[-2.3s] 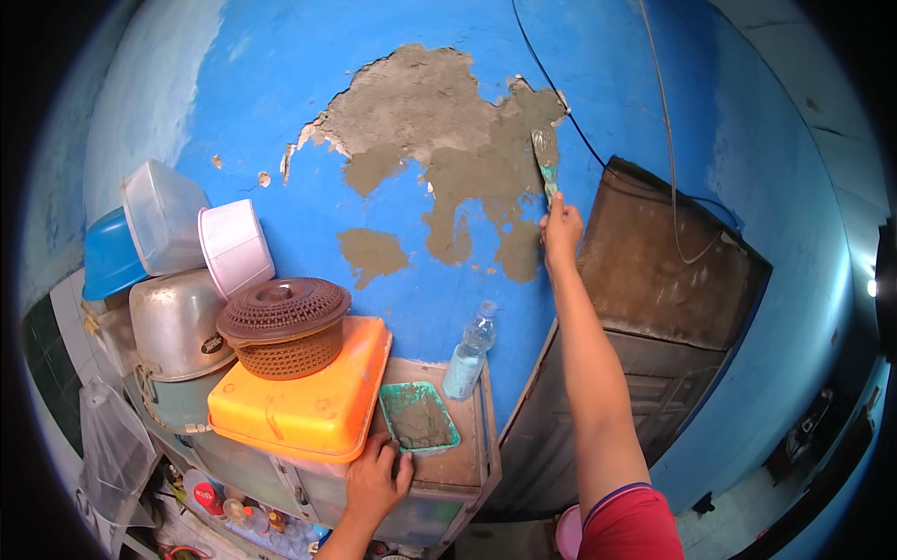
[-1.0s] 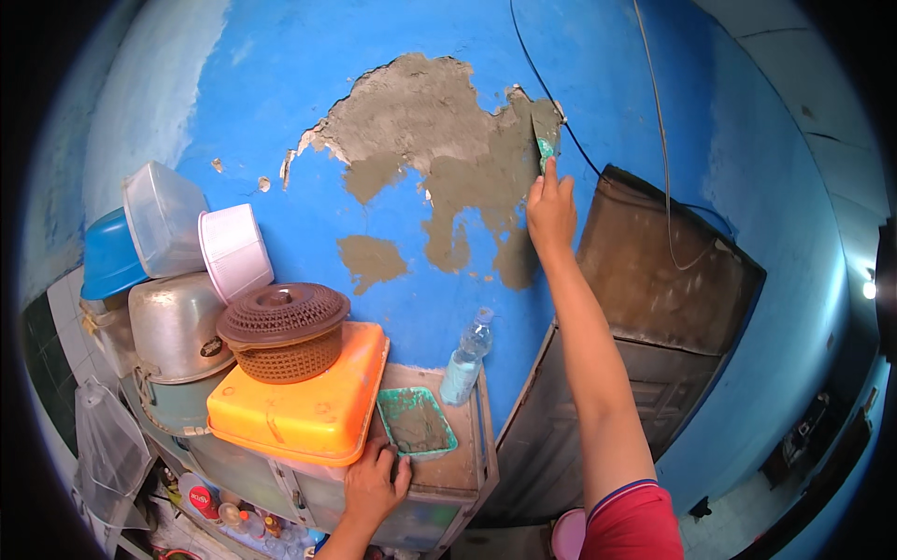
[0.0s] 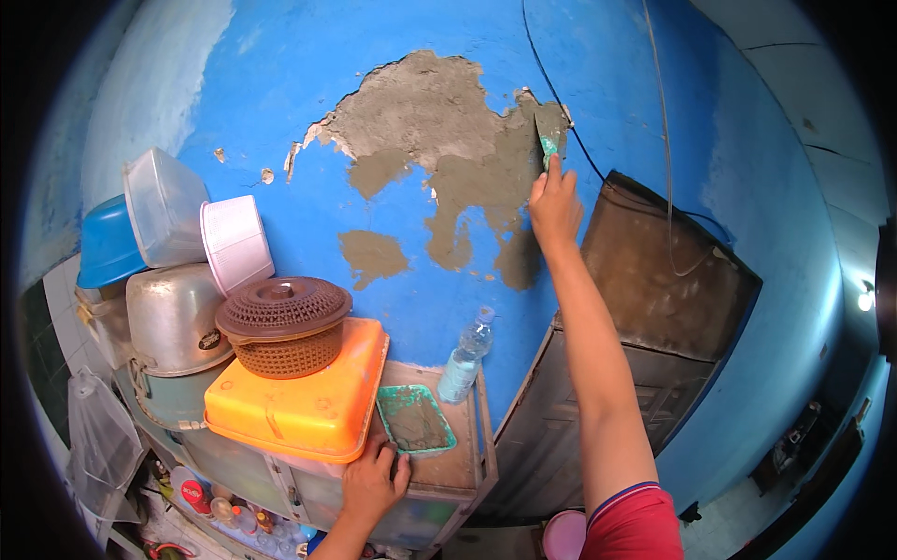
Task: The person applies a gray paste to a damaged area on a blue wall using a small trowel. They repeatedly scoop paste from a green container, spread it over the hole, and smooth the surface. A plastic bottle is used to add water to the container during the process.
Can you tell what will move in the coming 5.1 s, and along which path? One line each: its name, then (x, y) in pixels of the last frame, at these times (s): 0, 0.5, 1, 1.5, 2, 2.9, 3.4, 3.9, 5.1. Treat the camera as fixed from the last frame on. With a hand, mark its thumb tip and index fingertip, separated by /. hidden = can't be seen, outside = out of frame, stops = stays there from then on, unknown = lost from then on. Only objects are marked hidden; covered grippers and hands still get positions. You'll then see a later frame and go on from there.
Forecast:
small trowel with green handle: (548, 144) (548, 147) (551, 153) (561, 154) (555, 152) (524, 203) (519, 345) (468, 389) (451, 426)
right hand: (540, 182)/(553, 162) (540, 186)/(555, 163) (547, 189)/(558, 168) (556, 191)/(568, 173) (552, 184)/(563, 167) (520, 239)/(531, 218) (534, 379)/(525, 359) (477, 429)/(479, 408) (471, 432)/(468, 419)

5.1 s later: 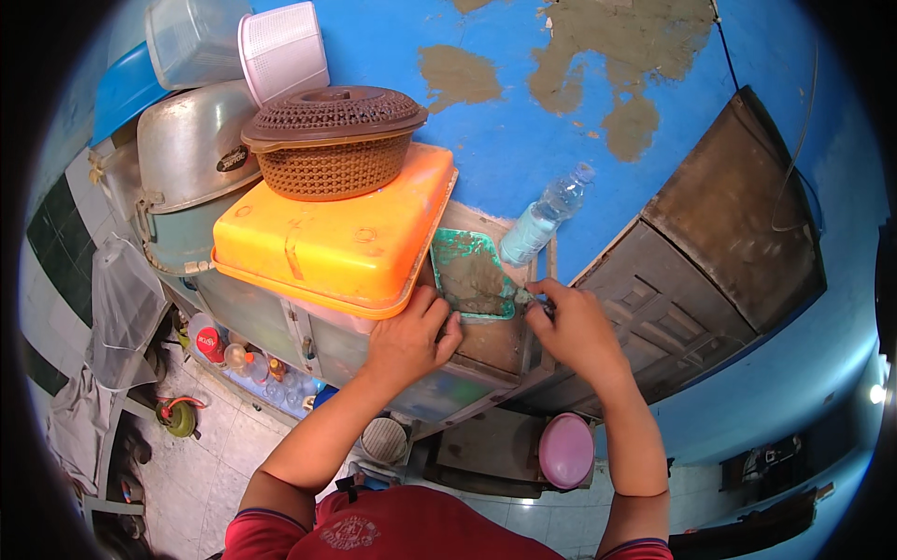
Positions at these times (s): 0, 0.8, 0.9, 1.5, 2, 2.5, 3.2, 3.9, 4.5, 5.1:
small trowel with green handle: (510, 294) (514, 272) (505, 267) (486, 254) (489, 245) (516, 260) (524, 290) (498, 276) (521, 275) (527, 301)
green rectangular paste container: (471, 274) (471, 274) (471, 274) (471, 274) (471, 274) (486, 284) stops
left hand: (451, 318)/(438, 315) (447, 320)/(435, 315) (446, 320)/(435, 315) (454, 319)/(439, 318) (452, 319)/(439, 316) (468, 325)/(444, 305) (471, 326)/(444, 313) (467, 325)/(444, 310) stops
right hand: (532, 308)/(532, 290) (540, 287)/(534, 272) (528, 276)/(524, 263) (508, 253)/(509, 247) (512, 246)/(516, 239) (538, 257)/(545, 253) (545, 286)/(555, 290) (515, 282)/(521, 271) (545, 282)/(551, 278) (567, 313)/(560, 311)

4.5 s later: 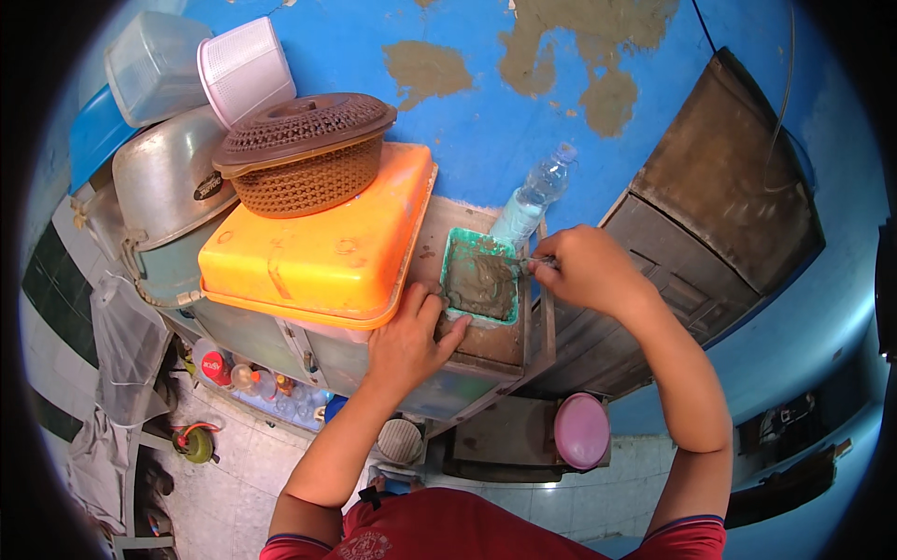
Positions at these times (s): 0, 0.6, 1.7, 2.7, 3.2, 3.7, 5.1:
small trowel with green handle: (514, 265) (523, 291) (507, 311) (522, 304) (521, 303) (585, 261) outside
right hand: (539, 269)/(545, 265) (565, 299)/(558, 297) (546, 311)/(530, 312) (553, 329)/(552, 322) (552, 335)/(559, 326) (597, 279)/(598, 270) (669, 2)/(656, 9)

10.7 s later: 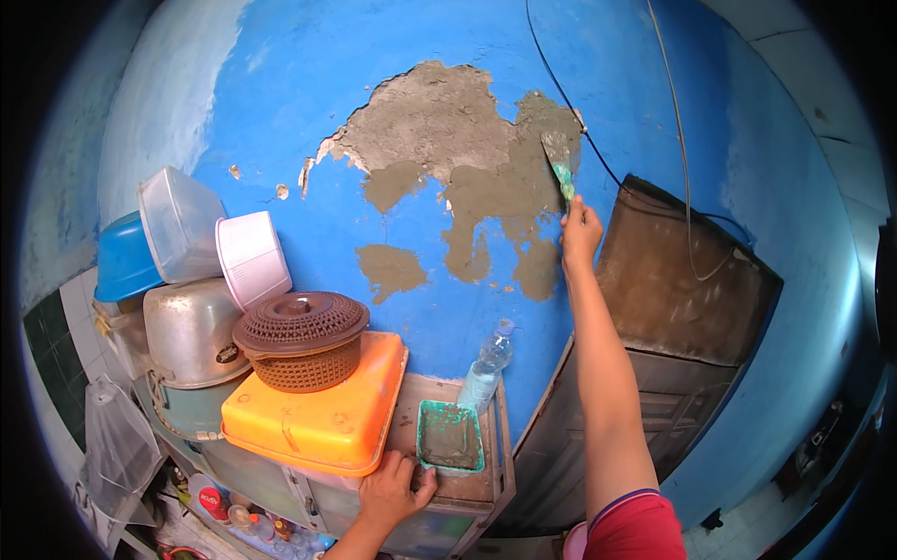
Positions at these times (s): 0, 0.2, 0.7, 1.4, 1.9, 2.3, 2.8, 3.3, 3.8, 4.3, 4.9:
small trowel with green handle: (562, 169) (564, 148) (565, 148) (549, 136) (559, 142) (561, 176) (562, 189) (509, 355) (471, 390) (464, 394) (469, 397)
left hand: (429, 472)/(412, 468) (425, 474)/(410, 469) (424, 473)/(410, 468) (426, 473)/(412, 469) (427, 473)/(413, 469) (423, 473)/(411, 468) (424, 471)/(408, 470) (418, 472)/(409, 469) (406, 509)/(400, 506) outside outside
right hand: (576, 191)/(564, 207) (578, 172)/(563, 188) (581, 174)/(568, 188) (565, 159)/(554, 174) (572, 166)/(562, 181) (576, 203)/(565, 217) (574, 216)/(564, 235) (531, 396)/(519, 402) (488, 428)/(481, 427) (485, 429)/(482, 427) (492, 430)/(492, 427)

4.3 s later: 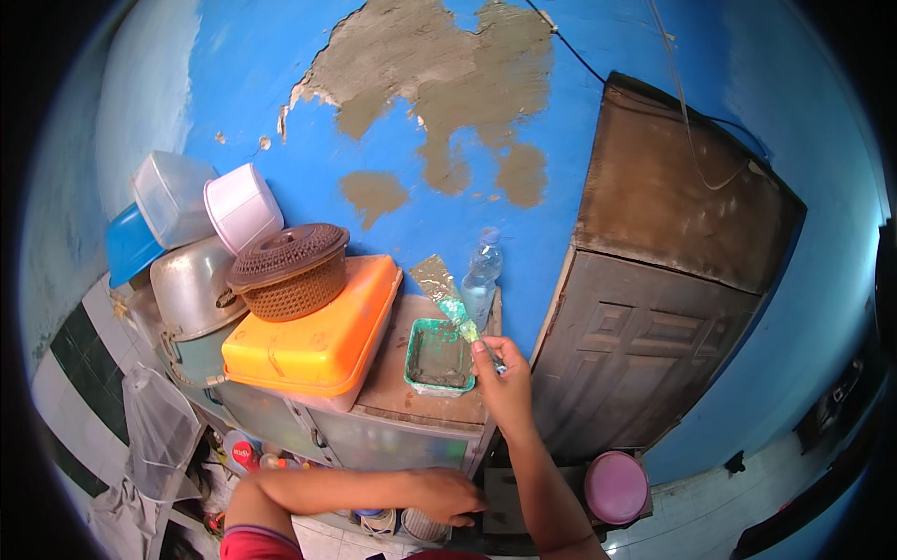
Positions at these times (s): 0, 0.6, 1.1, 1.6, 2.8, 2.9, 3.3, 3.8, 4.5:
small trowel with green handle: (453, 308) (459, 311) (461, 311) (469, 343) (472, 345) (471, 359) (470, 373) stops
left hand: (467, 524)/(469, 509) (508, 518)/(515, 506) (525, 514)/(529, 509) (534, 510)/(536, 509) (524, 516)/(536, 512) (528, 517)/(539, 513) (531, 521)/(543, 515) stops
right hand: (475, 344)/(475, 344) (482, 346)/(485, 344) (483, 349)/(486, 349) (506, 354)/(504, 339) (525, 342)/(506, 328) (520, 354)/(499, 341) (511, 381)/(499, 366) (511, 381)/(494, 366) (516, 371)/(501, 356)

